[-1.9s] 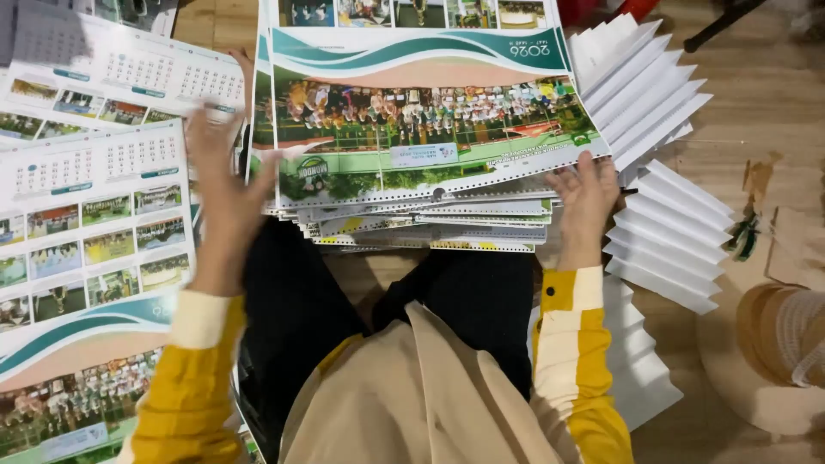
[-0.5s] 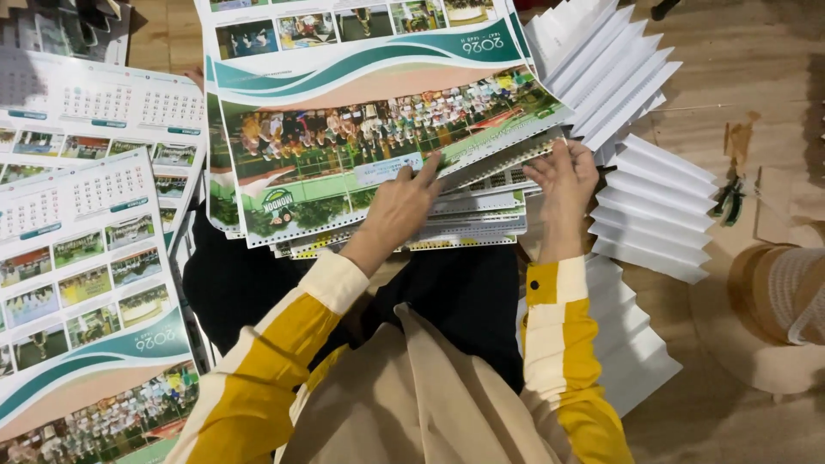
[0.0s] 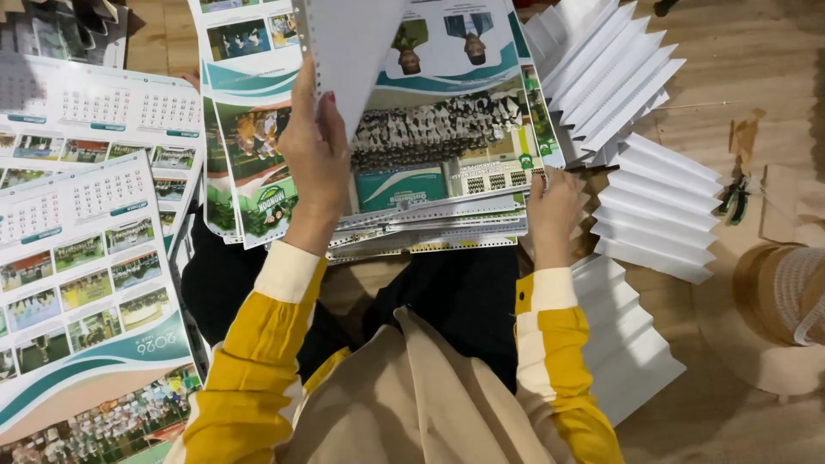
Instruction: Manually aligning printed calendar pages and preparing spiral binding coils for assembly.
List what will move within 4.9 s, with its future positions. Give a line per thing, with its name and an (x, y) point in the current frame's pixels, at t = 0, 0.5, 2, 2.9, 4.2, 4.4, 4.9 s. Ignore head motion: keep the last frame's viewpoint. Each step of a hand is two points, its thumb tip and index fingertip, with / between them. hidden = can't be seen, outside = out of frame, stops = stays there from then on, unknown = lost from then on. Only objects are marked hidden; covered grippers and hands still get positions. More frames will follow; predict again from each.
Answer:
set of punched 2026 calendar pages: (316, 77) (378, 93) (277, 71) (381, 203) (362, 188) (372, 197) (354, 255)
left hand: (325, 97)/(307, 63) (449, 202)/(446, 167) (298, 54)/(301, 28) (473, 415)/(499, 355) (260, 286)/(241, 263) (230, 275)/(222, 283) (212, 307)/(228, 327)
right hand: (538, 176)/(546, 168) (570, 129)/(571, 126) (512, 199)/(510, 184) (533, 279)/(534, 241) (527, 236)/(532, 216) (539, 239)/(537, 218) (510, 260)/(540, 244)

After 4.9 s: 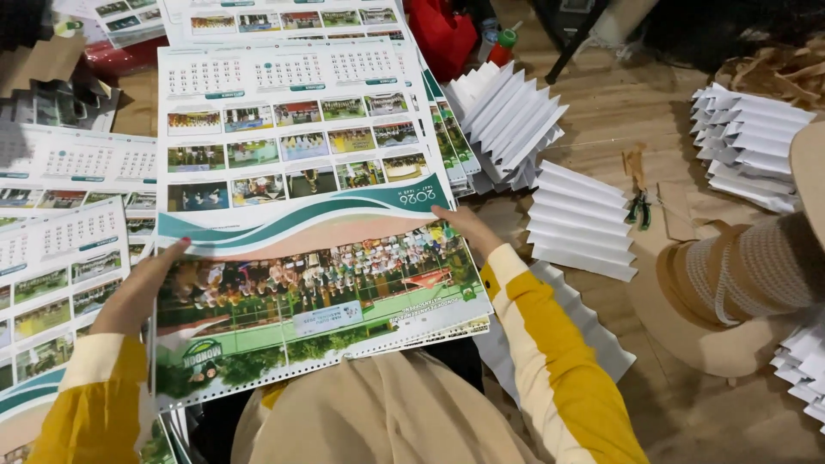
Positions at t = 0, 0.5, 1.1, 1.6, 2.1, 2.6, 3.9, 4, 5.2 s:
set of punched 2026 calendar pages: (307, 206) (305, 172) (259, 32) (281, 50) (309, 115) (295, 154) (310, 155) (314, 158) (317, 168)
left hand: (192, 237)/(202, 271) (194, 226)/(179, 203) (129, 141)/(106, 129) (189, 199)/(158, 185) (179, 236)/(157, 213) (202, 296)/(157, 263) (332, 280)/(325, 269) (341, 277)/(336, 269) (356, 277)/(354, 272)
right hand: (430, 207)/(458, 207) (425, 166)/(422, 147) (411, 111)/(432, 94) (394, 178)/(407, 167) (441, 190)/(453, 164) (441, 231)/(458, 201) (439, 255)/(432, 252) (438, 259)/(431, 256) (422, 259)/(424, 265)

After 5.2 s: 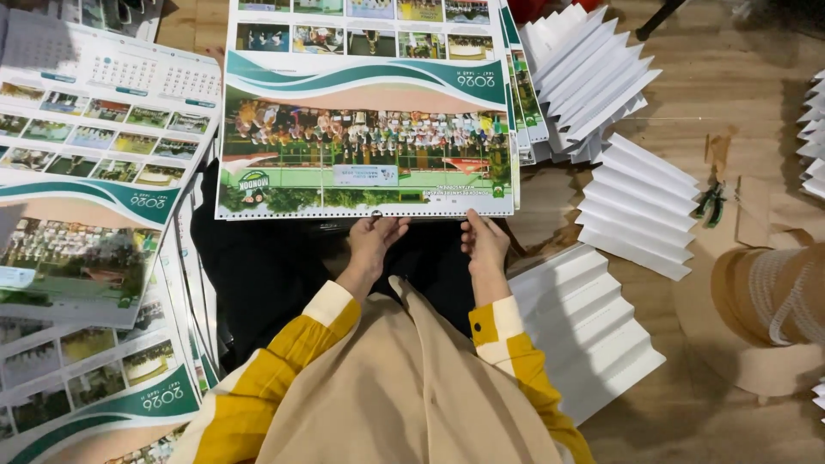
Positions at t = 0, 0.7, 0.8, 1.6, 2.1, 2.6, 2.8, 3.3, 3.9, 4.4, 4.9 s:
set of punched 2026 calendar pages: (367, 90) (366, 88) (368, 89) (363, 112) (365, 97) stops
white wire binding coil: hidden hidden hidden hidden hidden hidden hidden (555, 282) (552, 236) (493, 221) (461, 239)
left hand: (393, 219)/(392, 214) (385, 210)/(389, 216) (384, 209)/(390, 216) (388, 216)/(392, 222) (402, 231)/(410, 228) (405, 234)/(412, 232) (420, 247)/(427, 246) (410, 250)/(417, 245) (485, 244)/(485, 231) (413, 199)/(410, 182) (473, 226)/(476, 202)
right hand: (467, 211)/(468, 218) (500, 205)/(525, 205) (511, 205)/(527, 191) (561, 268)/(570, 266) (541, 313)/(543, 323) (538, 286)/(536, 289) (542, 278)/(557, 283) (522, 272)/(527, 267) (648, 237)/(636, 222) (552, 227)/(558, 208) (455, 229)/(458, 226)

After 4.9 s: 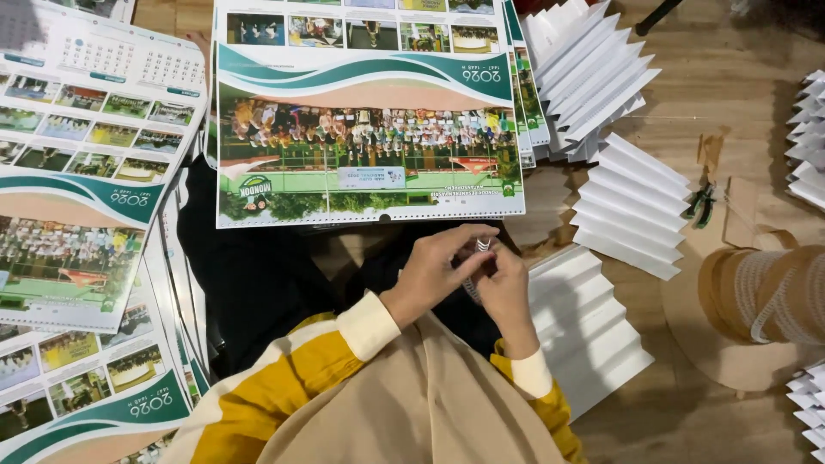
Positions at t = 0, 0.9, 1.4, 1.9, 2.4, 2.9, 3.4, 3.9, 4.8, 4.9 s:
set of punched 2026 calendar pages: (366, 97) (366, 97) (374, 102) (372, 103) (368, 108) (369, 107) (368, 107) (369, 107) (386, 128) (391, 107)
white wire binding coil: (477, 264) (464, 233) (456, 223) (456, 221) (451, 224) (454, 225) (452, 224) (454, 225) (485, 207) (486, 202)
left hand: (492, 255)/(496, 229) (425, 235)/(425, 237) (416, 223)/(414, 231) (418, 222)/(416, 228) (414, 220)/(403, 227) (413, 217)/(402, 227) (417, 225)/(405, 228) (422, 219)/(407, 235) (443, 217)/(437, 219) (443, 233)/(442, 230)
right hand: (469, 251)/(472, 247) (498, 230)/(488, 224) (490, 217)/(490, 229) (488, 216)/(488, 226) (485, 217)/(481, 224) (477, 219)/(484, 228) (467, 219)/(475, 227) (480, 217)/(481, 226) (561, 328)/(569, 336) (542, 343)/(552, 356)

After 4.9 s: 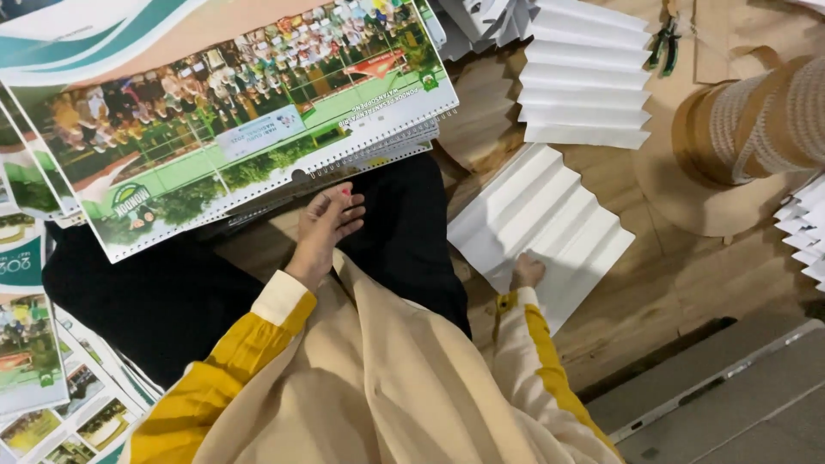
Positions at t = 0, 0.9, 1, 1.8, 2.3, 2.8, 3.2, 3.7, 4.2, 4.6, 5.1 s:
set of punched 2026 calendar pages: (226, 93) (226, 93) (226, 93) (226, 93) (226, 93) (202, 42) (198, 40) (199, 40) (206, 40) (212, 40) (216, 37)
white wire binding coil: hidden (448, 158) (362, 190) (320, 189) (244, 216) (206, 219) (206, 217) (209, 215) (213, 215) (216, 212) (221, 212)
left hand: (348, 192)/(350, 187) (362, 218)/(360, 190) (337, 201)/(332, 170) (302, 233)/(304, 242) (229, 231)/(239, 234) (172, 230)/(185, 239) (171, 233)/(182, 240) (169, 230)/(182, 239) (173, 229)/(189, 236) (179, 229)/(182, 238) (177, 225)/(178, 230)
right hand: (521, 251)/(535, 260) (452, 184)/(449, 177) (376, 197)/(372, 185) (309, 199)/(304, 196) (255, 203)/(245, 206) (241, 194)/(249, 206) (235, 195)/(248, 210) (231, 198)/(243, 211) (233, 195)/(249, 210) (240, 190)/(256, 204) (254, 188)/(270, 195)

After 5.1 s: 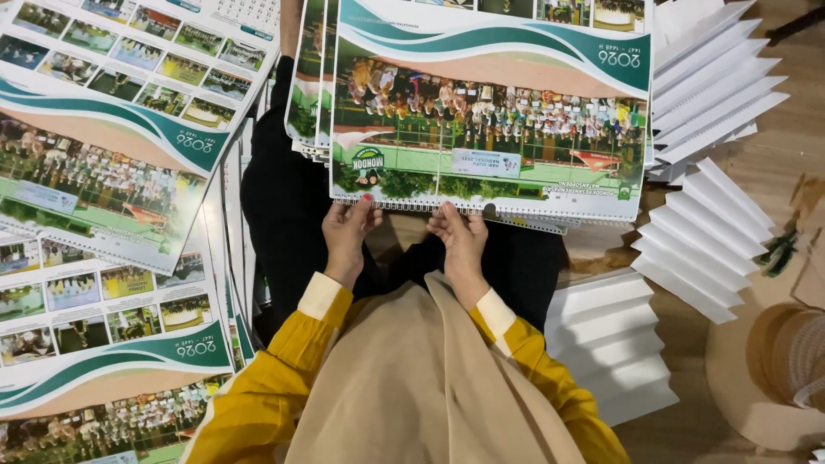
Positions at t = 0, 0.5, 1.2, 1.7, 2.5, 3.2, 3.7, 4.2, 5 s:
set of punched 2026 calendar pages: (491, 85) (493, 85) (499, 86) (488, 93) (476, 66) hidden hidden (360, 131) (360, 131)
white wire binding coil: (565, 218) (565, 218) (565, 218) (537, 237) (380, 227) hidden hidden hidden hidden
white wire binding coil: (406, 206) (406, 207) (407, 207) (359, 208) (201, 121) hidden hidden hidden hidden
left hand: (368, 198)/(362, 200) (355, 195)/(350, 194) (365, 196)/(358, 197) (404, 207)/(400, 209) (300, 150)/(271, 154) unknown
right hand: (446, 203)/(451, 214) (466, 202)/(468, 216) (464, 204)/(470, 218) (499, 239)/(495, 237) (444, 249)/(444, 232) (543, 220)/(537, 211) (626, 175)/(634, 163) (631, 163)/(635, 160) (648, 145)/(641, 137)

